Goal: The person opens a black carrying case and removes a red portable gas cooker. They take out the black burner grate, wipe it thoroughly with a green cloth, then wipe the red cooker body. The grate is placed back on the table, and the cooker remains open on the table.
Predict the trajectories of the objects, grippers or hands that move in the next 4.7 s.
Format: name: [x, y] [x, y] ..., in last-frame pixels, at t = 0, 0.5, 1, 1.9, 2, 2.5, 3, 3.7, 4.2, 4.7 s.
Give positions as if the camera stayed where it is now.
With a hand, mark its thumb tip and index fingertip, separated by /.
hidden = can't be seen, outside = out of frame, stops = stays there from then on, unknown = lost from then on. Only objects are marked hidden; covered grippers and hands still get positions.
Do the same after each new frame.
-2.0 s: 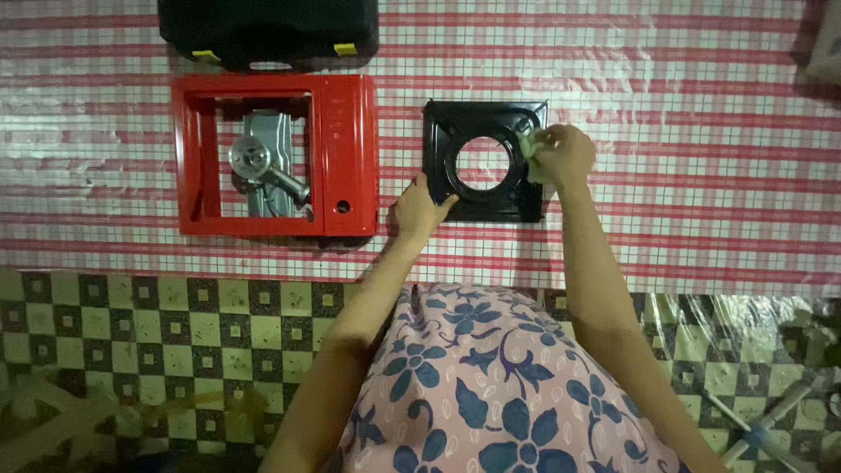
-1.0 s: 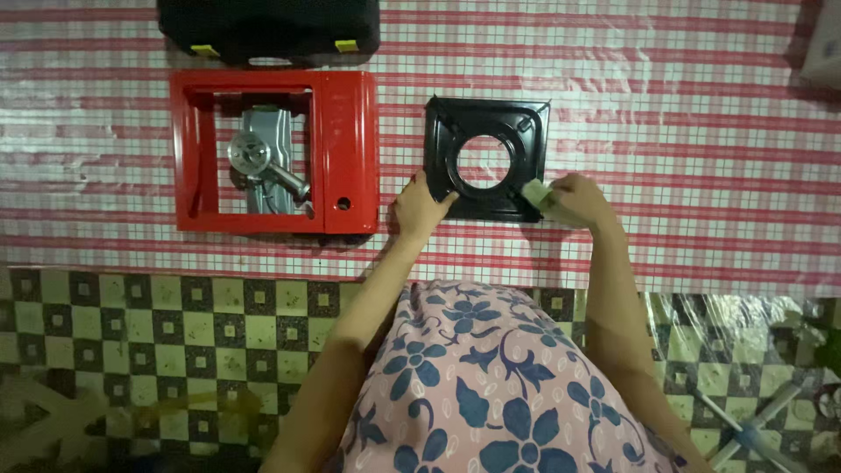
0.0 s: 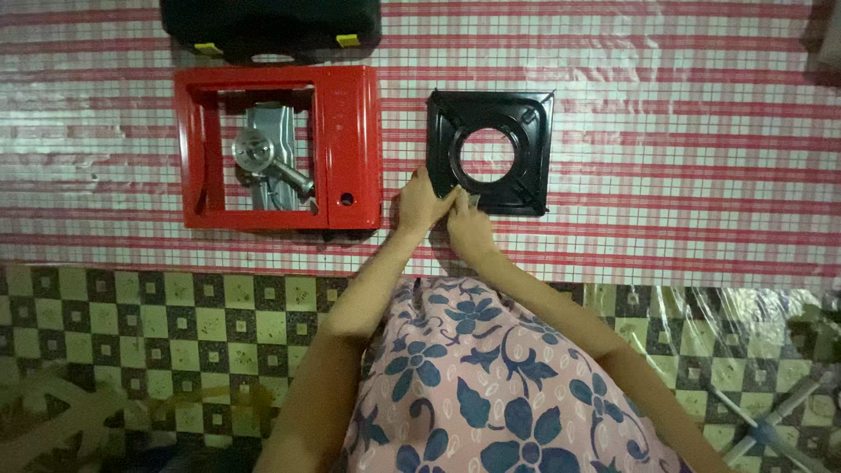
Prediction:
green cloth: [470, 201] [461, 198] [508, 198] [464, 198] [457, 199] [441, 135] [432, 161] [426, 109] [431, 125] [429, 134]
left hand: [460, 189]/[427, 173] [460, 179]/[424, 175] [461, 177]/[422, 165] [460, 175]/[423, 169] [458, 178]/[423, 172] [458, 186]/[425, 168] [452, 189]/[429, 166] [459, 185]/[426, 164] [460, 176]/[432, 143] [452, 175]/[431, 146]
right hand: [461, 224]/[462, 208] [456, 223]/[452, 206] [505, 214]/[516, 208] [454, 221]/[453, 203] [454, 217]/[451, 205] [447, 151]/[453, 133] [436, 178]/[439, 171] [436, 132]/[437, 115] [430, 148]/[433, 142] [435, 158]/[436, 150]

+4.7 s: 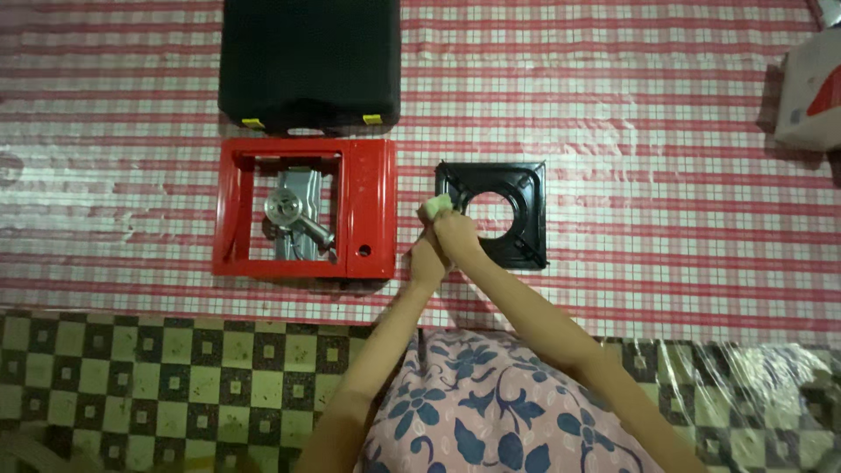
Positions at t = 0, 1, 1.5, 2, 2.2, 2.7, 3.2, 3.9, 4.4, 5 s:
black square burner grate: [490, 214] [491, 216] [493, 216] [492, 212] [493, 213] [492, 212] [491, 211] [491, 209] [494, 212] [505, 187]
green cloth: [436, 206] [488, 173] [538, 151] [537, 198] [537, 183] [540, 240] [539, 214] [540, 226] [540, 221] [564, 207]
left hand: [457, 243]/[439, 217] [465, 249]/[440, 230] [465, 251]/[436, 230] [466, 247]/[440, 230] [466, 248]/[441, 231] [465, 247]/[437, 227] [464, 245]/[435, 226] [465, 243]/[440, 230] [467, 245]/[438, 226] [440, 171]/[433, 180]
right hand: [442, 227]/[443, 221] [500, 181]/[500, 171] [546, 150]/[543, 152] [544, 219]/[534, 210] [548, 196]/[542, 179] [552, 255]/[540, 246] [551, 227]/[533, 214] [551, 243]/[536, 231] [547, 225]/[559, 208] [575, 209]/[579, 187]

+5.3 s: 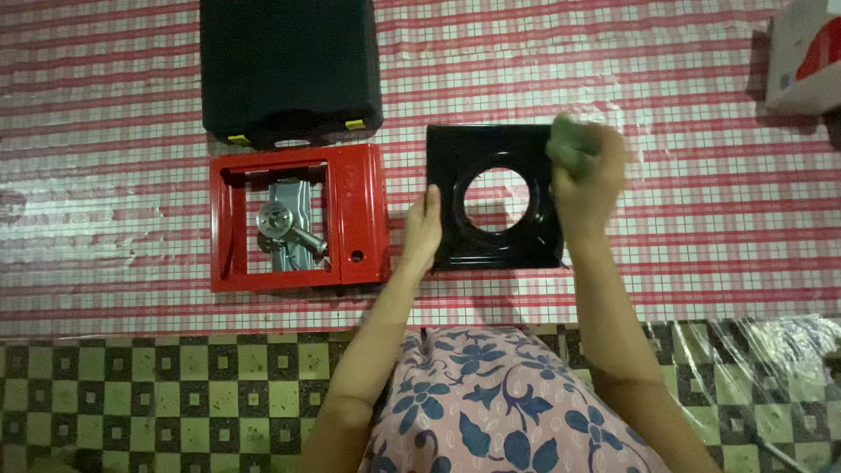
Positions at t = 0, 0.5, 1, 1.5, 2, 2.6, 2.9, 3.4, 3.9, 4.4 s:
black square burner grate: [497, 198] [506, 215] [499, 210] [493, 190] [480, 192] [483, 190] [460, 190] [464, 187] [468, 187] [478, 191]
green cloth: [570, 145] [493, 155] [485, 150] [442, 194] [468, 259] [463, 253] [503, 236] [497, 238] [460, 249] [460, 257]
left hand: [434, 188]/[451, 203] [440, 202]/[455, 220] [436, 202]/[446, 225] [410, 195]/[447, 213] [403, 193]/[411, 202] [408, 187]/[424, 216] [388, 197]/[413, 208] [389, 191]/[395, 190] [394, 195]/[396, 193] [404, 193]/[412, 194]
right hand: [566, 152]/[578, 133] [512, 167]/[498, 156] [497, 169]/[489, 142] [450, 221]/[442, 205] [465, 263]/[468, 255] [460, 273]/[451, 259] [502, 258]/[495, 237] [481, 260]/[476, 240] [459, 268]/[457, 250] [459, 286]/[452, 268]

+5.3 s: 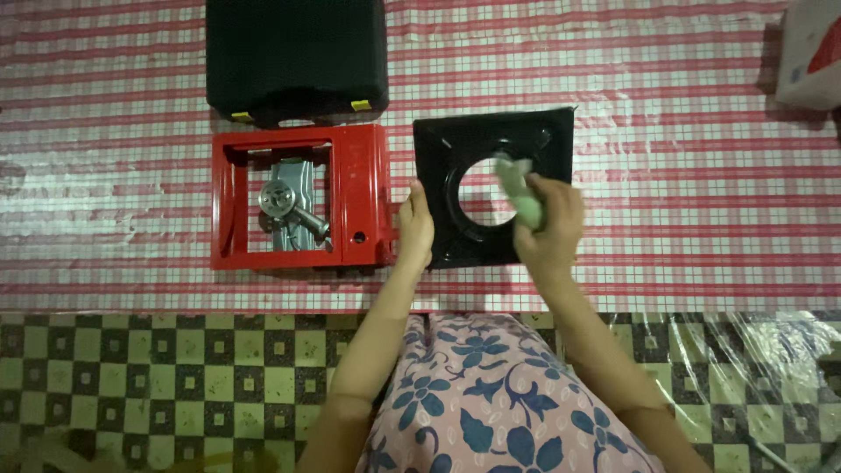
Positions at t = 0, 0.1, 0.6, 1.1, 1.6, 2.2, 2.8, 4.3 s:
black square burner grate: [493, 191] [493, 195] [491, 204] [488, 202] [496, 213] [489, 210] [477, 205] [489, 173]
green cloth: [519, 191] [492, 203] [472, 223] [469, 208] [504, 157] [617, 124] [552, 158] [509, 232]
left hand: [413, 180]/[418, 186] [414, 186]/[431, 198] [415, 192]/[423, 195] [415, 189]/[435, 209] [420, 201]/[435, 223] [413, 193]/[429, 216] [399, 190]/[417, 210] [406, 170]/[420, 193]
right hand: [527, 211]/[530, 188] [508, 218]/[508, 192] [482, 242]/[474, 208] [474, 227]/[471, 198] [511, 179]/[506, 160] [606, 150]/[600, 133] [555, 200]/[539, 181] [493, 259]/[489, 245]

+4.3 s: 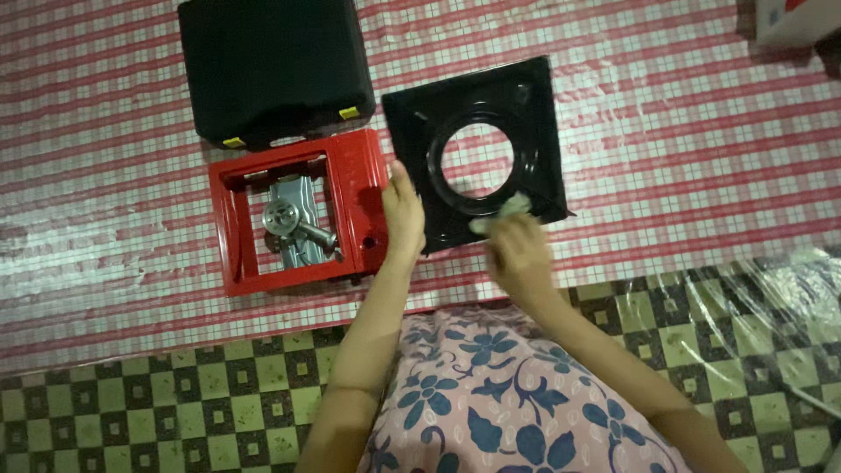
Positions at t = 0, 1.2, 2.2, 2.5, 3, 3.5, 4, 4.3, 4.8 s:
black square burner grate: [477, 158] [478, 184] [490, 189] [479, 188] [476, 189] [502, 203] [481, 200] [488, 206] [485, 205]
green cloth: [505, 213] [481, 255] [471, 260] [530, 243] [504, 253] [455, 222] [434, 216] [431, 191] [420, 188]
left hand: [395, 166]/[413, 188] [399, 201]/[420, 224] [407, 200]/[425, 226] [397, 200]/[413, 229] [395, 197]/[413, 225] [419, 208]/[449, 221] [401, 205]/[432, 209] [411, 209]/[430, 200] [407, 216]/[420, 209]
right hand: [492, 242]/[486, 228] [490, 279]/[484, 268] [481, 293]/[470, 277] [534, 262]/[524, 255] [511, 270]/[498, 263] [462, 259]/[451, 239] [440, 255]/[428, 233] [437, 229]/[424, 206] [433, 226]/[422, 207]

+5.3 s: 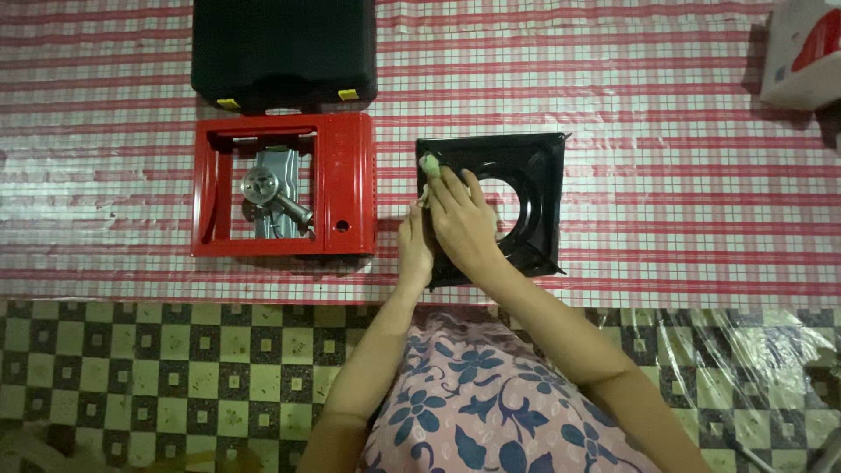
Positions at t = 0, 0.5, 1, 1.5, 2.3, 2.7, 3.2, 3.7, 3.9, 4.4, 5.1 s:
black square burner grate: [489, 209] [488, 209] [498, 228] [502, 225] [507, 218] [514, 211] [502, 204] [473, 195] [504, 196] [504, 206] [465, 180]
green cloth: [430, 168] [462, 134] [462, 174] [457, 161] [462, 158] [463, 144] [452, 144] [522, 193] [526, 200] [549, 202] [515, 216]
left hand: [412, 209]/[432, 195] [409, 198]/[425, 222] [421, 213]/[431, 241] [429, 208]/[439, 235] [434, 204]/[444, 224] [441, 200]/[447, 222] [430, 193]/[437, 221] [408, 207]/[415, 231] [448, 233]/[446, 244] [444, 240]/[442, 239] [384, 181]/[398, 214]
right hand: [436, 210]/[431, 185] [462, 185]/[458, 160] [456, 186]/[466, 178] [454, 186]/[461, 167] [462, 173]/[465, 153] [464, 164]/[470, 144] [457, 158]/[459, 139] [544, 181]/[548, 174] [550, 172]/[552, 176] [571, 167]/[572, 173] [514, 224]/[519, 207]

